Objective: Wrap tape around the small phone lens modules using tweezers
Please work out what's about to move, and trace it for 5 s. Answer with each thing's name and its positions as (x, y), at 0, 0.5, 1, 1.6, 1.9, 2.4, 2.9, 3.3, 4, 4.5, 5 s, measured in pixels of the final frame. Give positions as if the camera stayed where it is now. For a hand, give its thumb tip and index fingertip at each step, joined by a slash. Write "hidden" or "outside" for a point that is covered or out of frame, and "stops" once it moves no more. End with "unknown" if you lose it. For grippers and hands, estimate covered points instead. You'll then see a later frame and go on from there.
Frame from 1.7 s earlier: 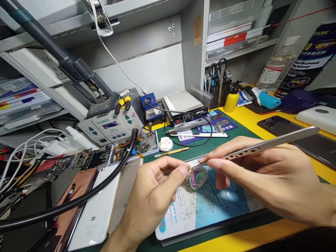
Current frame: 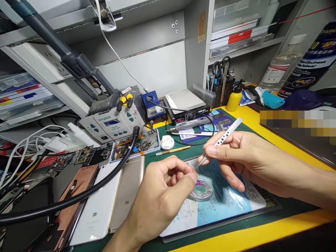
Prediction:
metal tweezers with perforated handle: (219, 142) (222, 141) (222, 140) (228, 140) (230, 140) (227, 139) (225, 141) (227, 140) (229, 137) (229, 137) (233, 137)
small round teal spool of copper tape: (200, 190) (199, 188) (198, 193) (197, 196) (197, 198) (197, 195) (191, 191) (194, 193) (204, 190) (204, 197) (205, 198)
left hand: (199, 171)/(195, 182) (200, 171)/(194, 180) (200, 173)/(195, 183) (200, 178)/(195, 186) (199, 183)/(195, 188) (200, 176)/(196, 184) (194, 180)/(199, 187) (197, 181)/(200, 191) (203, 180)/(204, 182) (203, 177)/(207, 187) (204, 176)/(206, 188)
right hand: (204, 156)/(205, 161) (205, 156)/(206, 156) (206, 156)/(205, 160) (208, 160)/(210, 160) (207, 161)/(212, 163) (209, 160)/(214, 162) (207, 158)/(214, 164) (210, 161)/(216, 162) (212, 158)/(214, 156) (210, 158)/(215, 155) (212, 163)/(217, 158)

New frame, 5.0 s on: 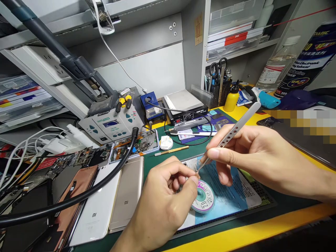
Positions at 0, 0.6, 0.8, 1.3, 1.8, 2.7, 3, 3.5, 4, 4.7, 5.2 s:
metal tweezers with perforated handle: (228, 137) (231, 138) (231, 138) (235, 139) (230, 138) (221, 140) stops
small round teal spool of copper tape: (202, 196) (201, 196) (201, 196) (200, 201) (197, 204) (196, 201) (197, 202) stops
left hand: (201, 175)/(203, 187) (199, 178)/(200, 189) (200, 178)/(200, 189) (201, 180)/(198, 191) (198, 184)/(195, 193) (198, 180)/(192, 190) (198, 181)/(193, 191) (198, 181)/(193, 192) (198, 179)/(193, 193) (197, 183)/(192, 194) (197, 184)/(193, 196)
right hand: (208, 162)/(213, 157) (206, 164)/(212, 159) (206, 164)/(213, 160) (205, 162)/(210, 162) (207, 159)/(212, 158) (206, 162)/(206, 158) (207, 162)/(207, 159) (206, 165)/(207, 162) (207, 164)/(207, 158) (206, 165)/(209, 162) (206, 161)/(209, 161)

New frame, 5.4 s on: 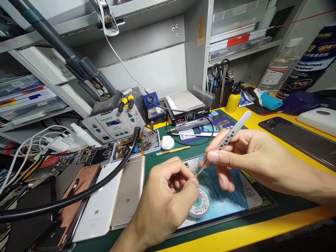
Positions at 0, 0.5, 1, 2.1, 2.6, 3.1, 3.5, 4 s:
metal tweezers with perforated handle: (223, 143) (224, 143) (224, 143) (228, 128) (241, 120) (234, 123) (218, 133) (219, 131)
small round teal spool of copper tape: (198, 202) (199, 201) (200, 200) (196, 190) (158, 179) (169, 186) (176, 185) (176, 185)
left hand: (198, 183)/(196, 193) (196, 184)/(195, 194) (199, 184)/(195, 195) (196, 176)/(193, 184) (157, 172)/(160, 177) (165, 201)/(171, 187) (175, 203)/(175, 190) (180, 173)/(182, 164)
right hand: (207, 162)/(209, 160) (208, 161)/(210, 164) (208, 161)/(209, 163) (205, 133)/(204, 138) (215, 132)/(217, 134) (207, 135)/(214, 139) (199, 134)/(205, 146) (205, 130)/(206, 153)

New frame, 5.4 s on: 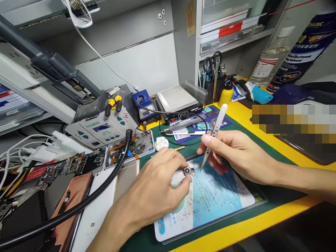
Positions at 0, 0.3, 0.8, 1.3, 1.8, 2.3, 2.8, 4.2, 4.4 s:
metal tweezers with perforated handle: (214, 134) (212, 137) (201, 149) (204, 145) (206, 144) (207, 146) (209, 141) (213, 134) (212, 137)
small round teal spool of copper tape: (177, 181) hidden hidden hidden hidden hidden hidden (175, 196) (178, 195)
small phone camera lens module: (189, 172) (188, 171) (188, 167) (191, 166) (192, 165) (192, 167) (188, 172) stops
left hand: (187, 175)/(191, 169) (185, 174)/(191, 168) (184, 170)/(193, 165) (187, 170)/(197, 161) (186, 173)/(195, 162) (186, 173)/(193, 164) (188, 177)/(190, 172) (170, 201)/(175, 193) (175, 199)/(180, 191)
right hand: (199, 139)/(202, 158) (195, 134)/(212, 154) (193, 170)/(201, 171) (195, 168)/(202, 170) (194, 168)/(211, 168) (195, 168)/(212, 170) (195, 139)/(212, 155) (197, 141)/(207, 157) (195, 145)/(210, 165)

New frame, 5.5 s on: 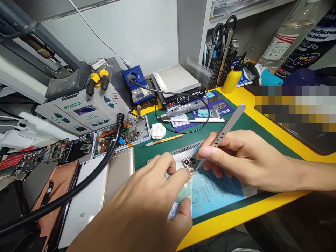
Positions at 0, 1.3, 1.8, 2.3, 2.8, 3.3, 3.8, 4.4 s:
metal tweezers with perforated handle: (219, 138) (218, 138) (220, 138) (218, 138) (224, 138) (233, 139) (230, 140) (226, 141)
small round teal spool of copper tape: (182, 190) (182, 192) (182, 192) (182, 191) (178, 189) (175, 183) (174, 184) (175, 186)
left hand: (182, 198)/(194, 185) (179, 196)/(192, 185) (179, 196)/(192, 187) (179, 197)/(191, 186) (179, 197)/(193, 183) (177, 188)/(193, 177) (178, 188)/(193, 179) (180, 193)/(194, 182)
right hand: (195, 161)/(209, 171) (195, 160)/(210, 172) (199, 152)/(214, 174) (196, 157)/(210, 170) (199, 158)/(213, 169) (206, 156)/(222, 174) (203, 157)/(219, 176) (201, 159)/(213, 173)

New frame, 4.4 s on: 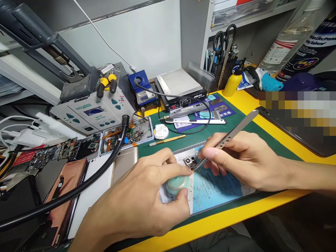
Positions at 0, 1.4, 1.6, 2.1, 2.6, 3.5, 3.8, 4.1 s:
metal tweezers with perforated handle: (225, 140) (219, 139) (220, 139) (221, 142) (225, 140) (234, 146) (235, 148) (237, 145)
left hand: (181, 189)/(195, 179) (181, 188)/(193, 176) (181, 188)/(192, 175) (179, 189)/(188, 180) (184, 192)/(188, 180) (185, 179)/(184, 182) (185, 180)/(185, 183) (184, 188)/(188, 182)
right hand: (202, 157)/(212, 170) (195, 157)/(207, 168) (199, 151)/(214, 171) (200, 164)/(214, 176) (201, 160)/(221, 175) (207, 163)/(214, 178) (208, 164)/(213, 178) (209, 161)/(214, 177)

